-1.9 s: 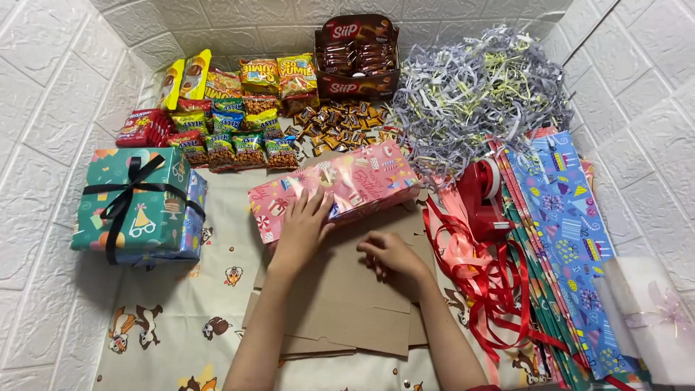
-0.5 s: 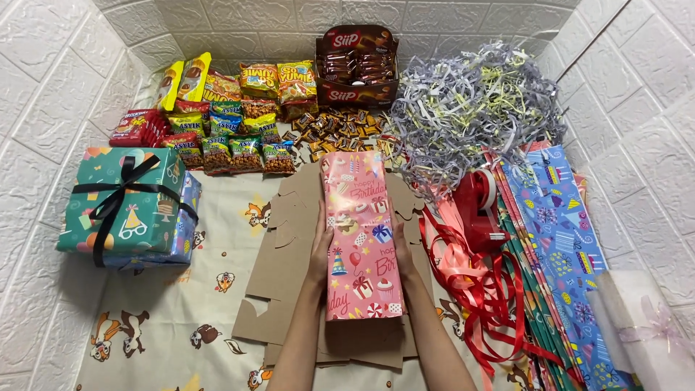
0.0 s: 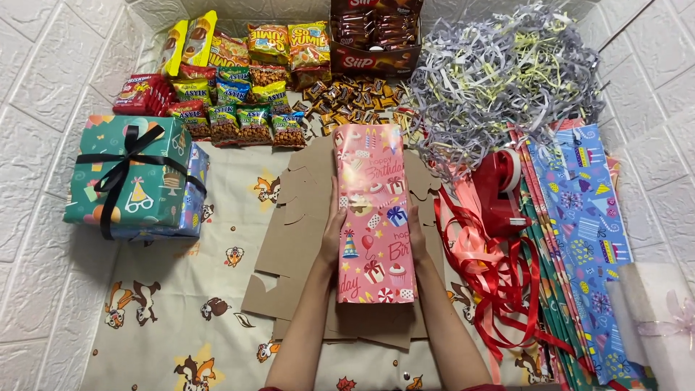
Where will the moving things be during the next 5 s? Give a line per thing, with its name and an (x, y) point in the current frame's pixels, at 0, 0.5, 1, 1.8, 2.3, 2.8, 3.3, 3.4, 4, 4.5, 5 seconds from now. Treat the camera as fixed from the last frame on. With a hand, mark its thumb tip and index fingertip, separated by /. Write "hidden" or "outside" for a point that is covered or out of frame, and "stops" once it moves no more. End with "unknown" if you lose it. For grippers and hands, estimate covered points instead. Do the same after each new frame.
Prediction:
box wrapped in pink birthday paper: (374, 212) (381, 224) (379, 218) (380, 209) (380, 211) (377, 209) (405, 206) (402, 209) (377, 201) (367, 203) (367, 204)
left hand: (344, 209)/(333, 176) (320, 200)/(331, 186) (335, 154)/(339, 133) (326, 180)/(326, 161) (344, 219)/(344, 191) (356, 220)/(347, 199) (323, 227)/(315, 189) (318, 229)/(322, 191) (325, 217)/(327, 201) (328, 213)/(326, 199) (326, 209)/(330, 193)
right hand: (418, 204)/(402, 184) (439, 200)/(414, 185) (424, 158)/(407, 144) (440, 184)/(426, 165) (431, 218)/(420, 188) (399, 220)/(407, 200) (425, 224)/(462, 191) (425, 228)/(457, 196) (424, 224)/(428, 216) (403, 226)/(409, 200) (411, 218)/(407, 201)

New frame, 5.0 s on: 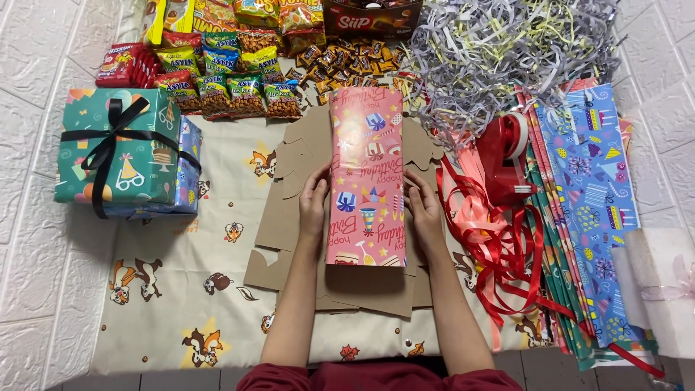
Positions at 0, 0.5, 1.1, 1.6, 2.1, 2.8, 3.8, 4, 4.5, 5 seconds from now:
box wrapped in pink birthday paper: (367, 176) (380, 145) (396, 144) (385, 132) (387, 126) (377, 139) (374, 132) stops
left hand: (325, 182)/(329, 165) (312, 174)/(326, 126) (359, 191)/(333, 112) (388, 186)/(336, 113) (394, 186)/(342, 117) (372, 201)/(339, 148) (364, 185)/(330, 141) (368, 167)/(328, 122) (377, 160)/(337, 116) (377, 158)/(338, 116)
right hand: (413, 189)/(409, 172) (451, 192)/(441, 149) (449, 184)/(461, 127) (430, 183)/(448, 128) (423, 178)/(452, 129) (405, 195)/(411, 164) (405, 184)/(421, 162) (423, 182)/(419, 176) (398, 196)/(402, 188) (388, 205)/(393, 187)

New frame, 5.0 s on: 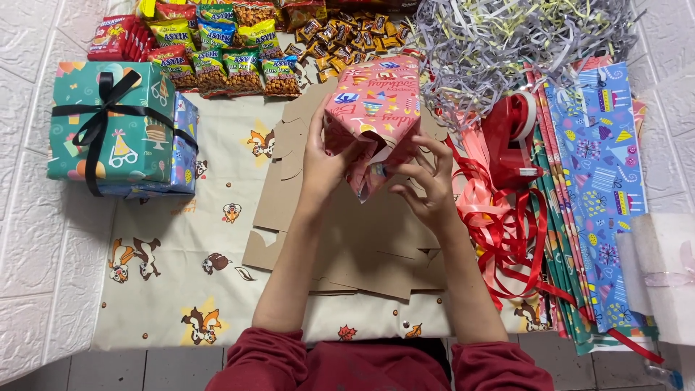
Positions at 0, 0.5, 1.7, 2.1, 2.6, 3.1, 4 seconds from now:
box wrapped in pink birthday paper: (376, 105) (380, 112) (383, 132) stops
left hand: (376, 137)/(336, 92) (367, 171)/(339, 119) (386, 167)/(351, 116) (381, 168)/(350, 113) (376, 162)/(346, 111) (367, 160)/(348, 113) (380, 165)/(354, 118)
right hand: (387, 186)/(392, 167) (394, 186)/(398, 186) (400, 157)/(416, 110) (406, 160)/(410, 124) (411, 167)/(401, 151) (398, 169)/(379, 161) (393, 166)/(430, 124)

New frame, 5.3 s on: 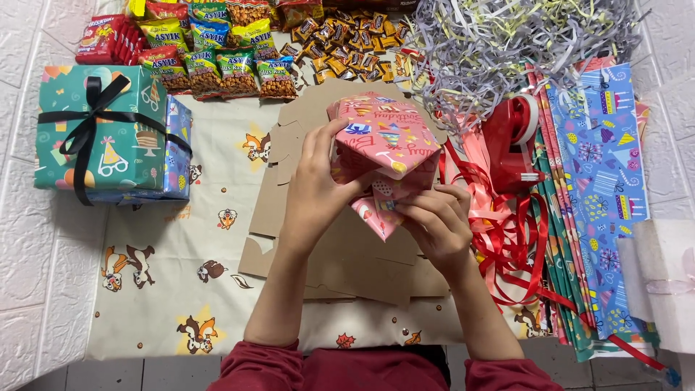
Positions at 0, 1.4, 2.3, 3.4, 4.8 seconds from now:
left hand: (375, 176)/(348, 122) (370, 182)/(345, 133) (351, 188)/(347, 128) (363, 222)/(350, 173) (372, 224)/(363, 205)
right hand: (399, 212)/(402, 208) (382, 186)/(388, 176) (378, 205)/(377, 144) (375, 226)/(391, 174) (390, 226)/(422, 216)

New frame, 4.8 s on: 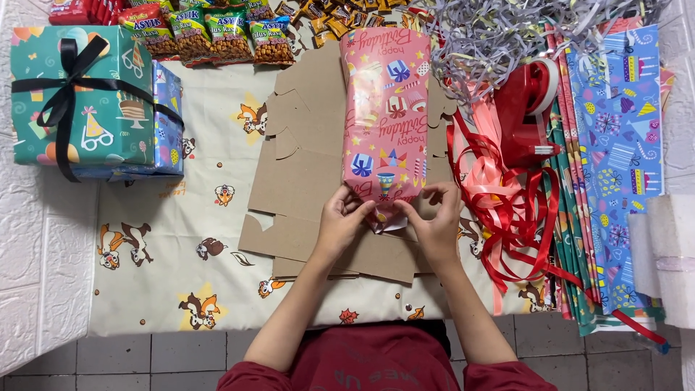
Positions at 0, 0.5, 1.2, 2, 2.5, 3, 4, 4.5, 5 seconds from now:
box wrapped in pink birthday paper: (386, 117) (386, 119) (386, 117) (385, 117) (386, 116) (389, 117) (392, 116) (392, 113) (405, 119)
left hand: (375, 202)/(366, 182) (363, 199)/(350, 191) (364, 176)/(381, 157) (373, 179)/(377, 156) (374, 189)/(377, 156) (380, 218)/(383, 162) (383, 195)/(384, 161) (374, 186)/(377, 156) (368, 187)/(367, 183)
right hand: (395, 203)/(429, 193) (381, 205)/(384, 170) (380, 191)/(383, 164) (392, 221)/(383, 215) (381, 222)/(379, 217) (389, 210)/(388, 204) (393, 198)/(400, 172) (394, 199)/(405, 170) (386, 195)/(442, 149)

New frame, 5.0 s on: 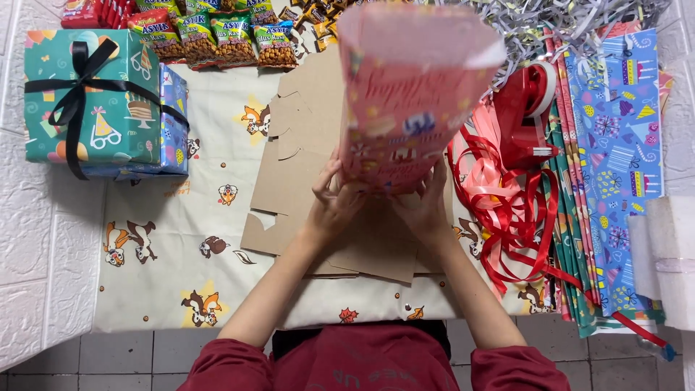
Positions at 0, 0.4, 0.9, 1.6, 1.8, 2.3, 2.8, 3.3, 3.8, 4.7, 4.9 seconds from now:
box wrapped in pink birthday paper: (404, 119) (396, 147) (387, 169) (382, 188) (383, 185) (391, 195) (387, 195) (385, 199) (383, 196) (386, 190) (386, 188)
left hand: (368, 187)/(367, 182) (324, 213)/(334, 215) (368, 220)/(333, 144) (367, 234)/(326, 146) (361, 232)/(311, 164) (367, 237)/(357, 189) (372, 237)/(371, 198) (375, 225)/(370, 202) (371, 224)/(371, 192) (318, 197)/(353, 171) (371, 155)/(372, 110)
right hand: (386, 195)/(440, 149) (387, 216)/(436, 167) (409, 215)/(423, 193) (417, 247)/(465, 158) (411, 237)/(449, 173) (411, 224)/(437, 199) (395, 227)/(415, 184) (401, 226)/(411, 194) (395, 223)/(402, 196) (404, 153)/(415, 138) (402, 152)/(414, 136)

